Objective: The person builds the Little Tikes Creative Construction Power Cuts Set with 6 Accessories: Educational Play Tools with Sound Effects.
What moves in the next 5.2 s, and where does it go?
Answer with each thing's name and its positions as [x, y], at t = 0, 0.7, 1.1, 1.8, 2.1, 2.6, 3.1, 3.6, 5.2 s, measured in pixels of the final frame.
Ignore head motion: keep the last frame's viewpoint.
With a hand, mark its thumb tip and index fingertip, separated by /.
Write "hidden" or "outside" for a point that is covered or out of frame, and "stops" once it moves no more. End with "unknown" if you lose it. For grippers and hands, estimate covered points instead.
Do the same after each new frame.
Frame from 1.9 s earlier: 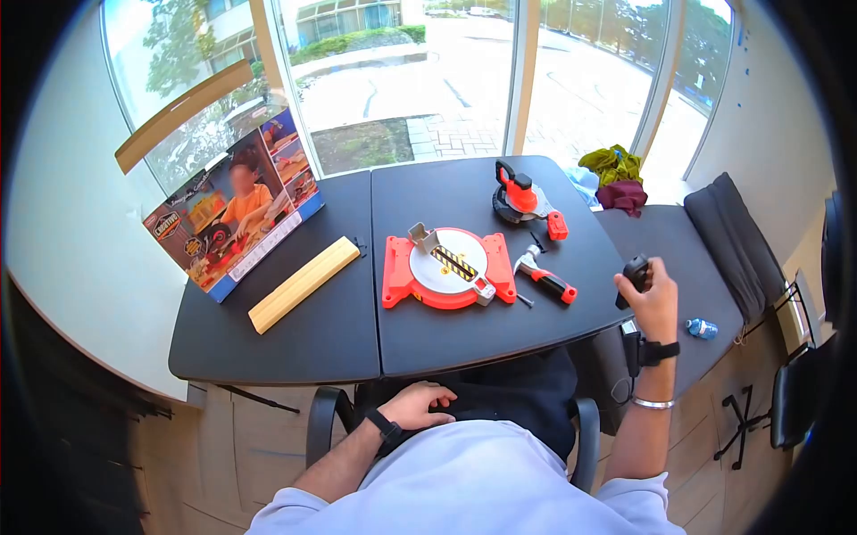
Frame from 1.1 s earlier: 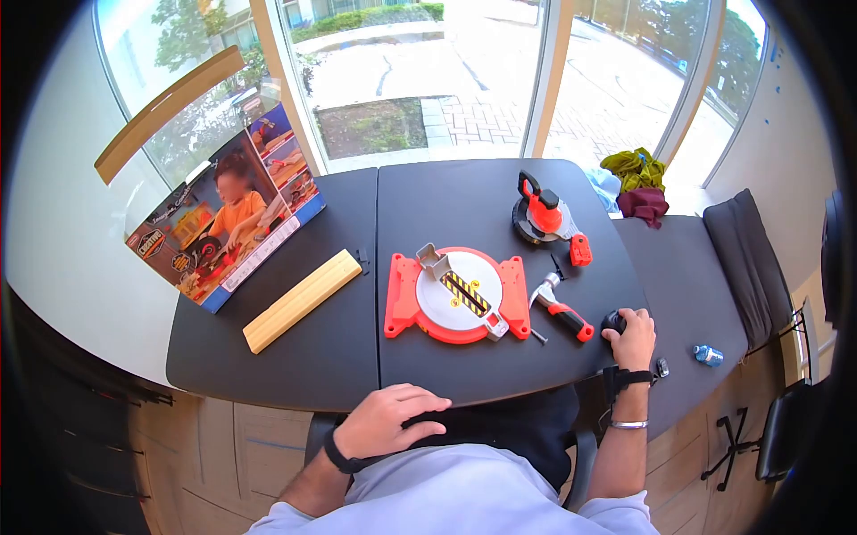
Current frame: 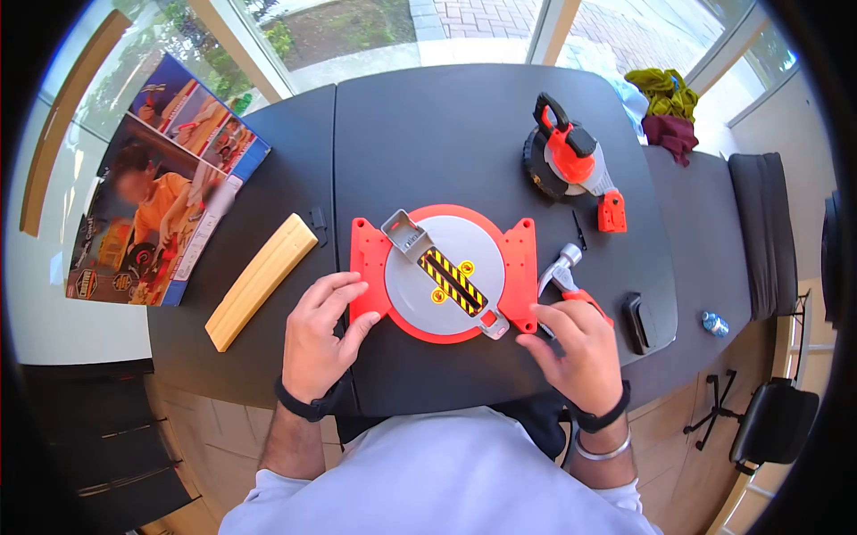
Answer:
left hand: [377, 314]/[364, 284] [382, 315]/[369, 287] [376, 311]/[366, 291] [378, 311]/[364, 298] [382, 315]/[368, 303] stops
right hand: [526, 337]/[538, 311] [492, 343]/[490, 322] [476, 355]/[488, 322] [469, 341]/[496, 317] [462, 343]/[492, 322] [453, 346]/[492, 335] [445, 345]/[480, 342] [448, 353]/[479, 341] [438, 356]/[474, 348]

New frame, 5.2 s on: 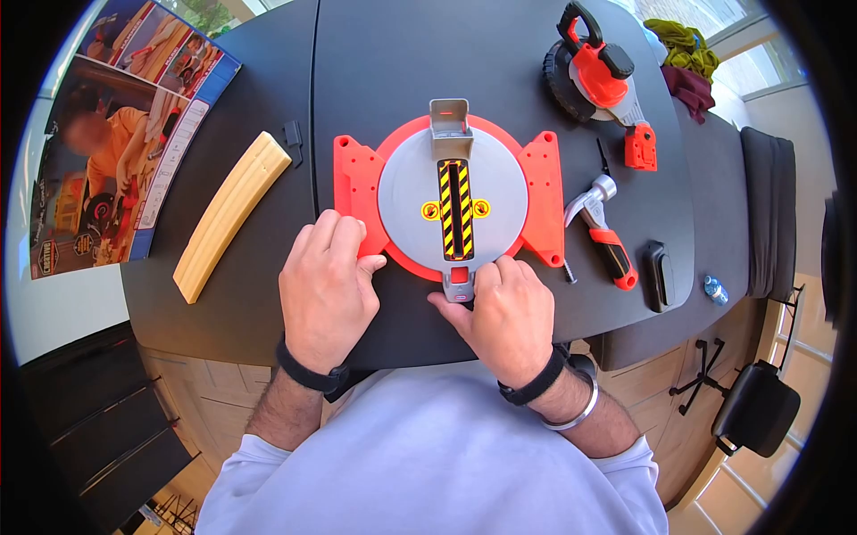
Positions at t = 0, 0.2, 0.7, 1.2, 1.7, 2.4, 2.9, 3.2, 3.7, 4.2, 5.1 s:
small black plastic fence piece: [292, 138] [292, 138] [292, 138] [292, 138] [292, 138] [292, 138] [295, 153] [302, 148] [304, 162] [310, 165] [387, 200]
right hand: [438, 299]/[482, 291] [439, 299]/[482, 291] [440, 294]/[482, 287] [439, 303]/[477, 301] [457, 320]/[495, 314] [589, 271]/[615, 287] [586, 291]/[613, 310] [589, 295]/[614, 313] [578, 296]/[606, 313] unknown

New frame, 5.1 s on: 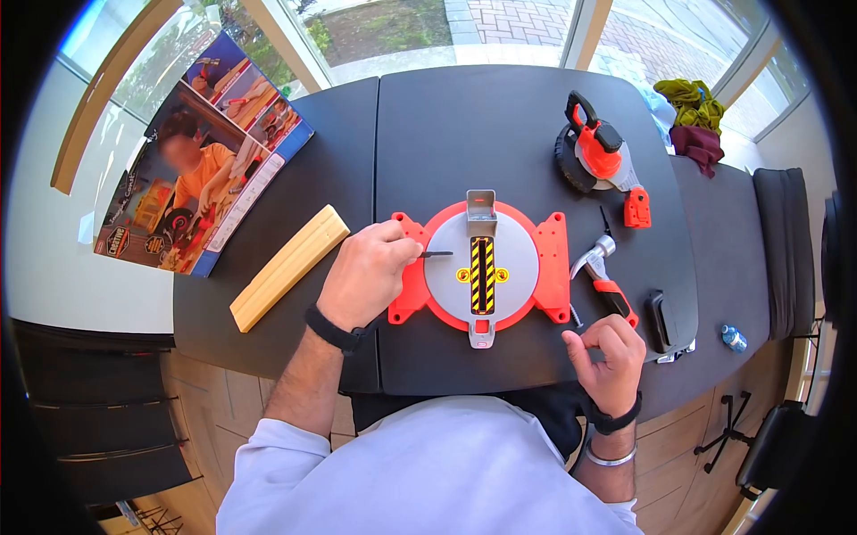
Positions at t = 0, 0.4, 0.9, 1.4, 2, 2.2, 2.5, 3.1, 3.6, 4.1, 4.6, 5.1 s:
small black plastic fence piece: [604, 219] [604, 219] [604, 219] [604, 219] [604, 219] [604, 219] [613, 227] [625, 252] [628, 257] [627, 255] [630, 257] [606, 231]
left hand: [409, 249]/[412, 245] [403, 252]/[413, 248] [404, 253]/[413, 249] [412, 266]/[417, 252] [411, 296]/[408, 275] [416, 300]/[410, 278] stops
right hand: [566, 332]/[591, 343] [564, 331]/[588, 342] [562, 328]/[587, 339] [596, 313]/[615, 318] [633, 263]/[642, 260] [629, 245]/[629, 236] [624, 244]/[618, 240] [631, 255]/[632, 244] [636, 266]/[637, 249] [634, 264]/[637, 245] [635, 268]/[641, 253] [613, 242]/[617, 230]

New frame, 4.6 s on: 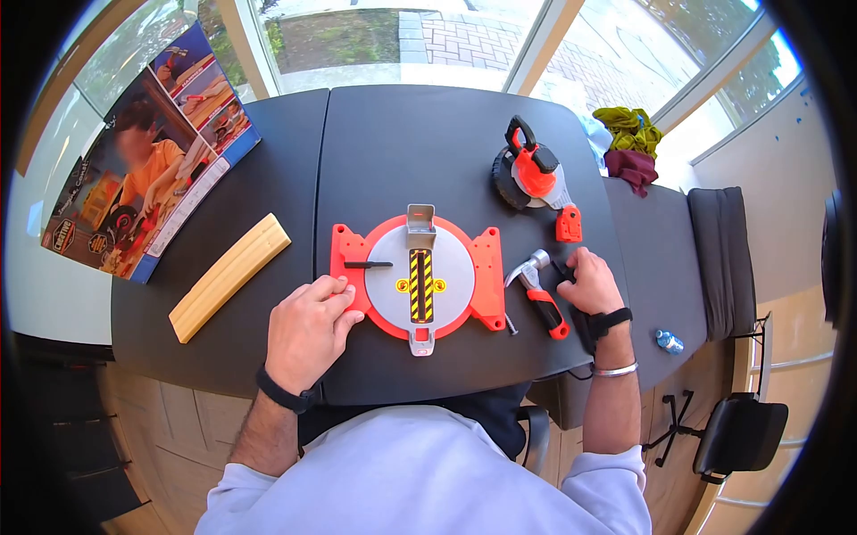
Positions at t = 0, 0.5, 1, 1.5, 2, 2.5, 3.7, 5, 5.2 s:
small black plastic fence piece: [562, 269] [540, 244] [471, 262] stops
right hand: [567, 279]/[573, 265] [547, 253]/[551, 243] [491, 260]/[487, 252] [492, 262]/[487, 256] [492, 265]/[484, 258] [498, 270]/[482, 257] [495, 270]/[485, 261] [543, 229]/[554, 199] [554, 219]/[576, 182]

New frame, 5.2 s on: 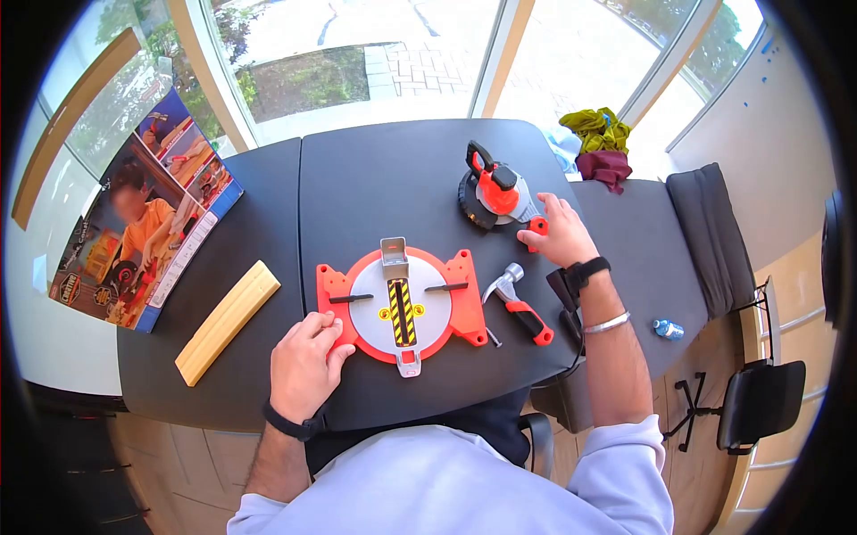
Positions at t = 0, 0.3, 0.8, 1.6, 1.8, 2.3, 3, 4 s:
red and black toy saw head: [495, 193] [495, 195] [489, 179] [453, 252] [442, 249] [424, 271] [398, 282] [412, 272]
left hand: [349, 345]/[338, 323] [352, 351]/[337, 329] [338, 342]/[325, 317] [355, 332]/[341, 293] [356, 336]/[341, 293] [356, 337]/[342, 294] [358, 279]/[360, 229] [380, 247]/[387, 232]
right hand: [523, 232]/[539, 193] [514, 229]/[533, 201] [524, 205]/[532, 177] [388, 255]/[396, 215] [387, 251]/[392, 215] [380, 266]/[383, 228] [459, 346]/[469, 249] [468, 294]/[479, 264]

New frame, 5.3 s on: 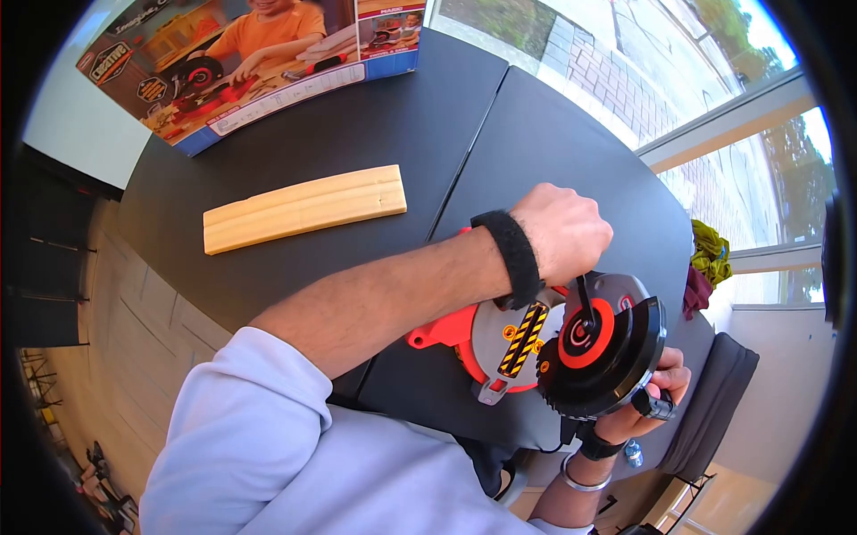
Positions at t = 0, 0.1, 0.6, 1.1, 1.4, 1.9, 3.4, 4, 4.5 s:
red toy saw base with gray turntable: [522, 333] [522, 333] [522, 333] [527, 343] [526, 337] [536, 309] [552, 293] stops
red and black toy saw head: [599, 344] [598, 346] [588, 334] [579, 332] [555, 302] [567, 259] [601, 257] stops
toy wooden plank: [305, 206] [305, 206] [305, 206] [305, 206] [305, 206] [305, 206] [305, 206] [319, 202] [384, 234]
left hand: [568, 251]/[566, 253] [568, 252]/[564, 255] [551, 256]/[562, 253] [553, 260]/[566, 261] [546, 244]/[557, 244] [554, 214]/[565, 214] [474, 348]/[490, 312] [325, 222]/[333, 161] [366, 277]/[421, 216]
right hand: [648, 384]/[649, 375] [647, 383]/[649, 376] [645, 392]/[646, 368] [623, 373]/[642, 362] [633, 406]/[653, 393] [631, 431]/[641, 423] [621, 428]/[636, 434] [571, 411]/[588, 410] [561, 411]/[577, 408]

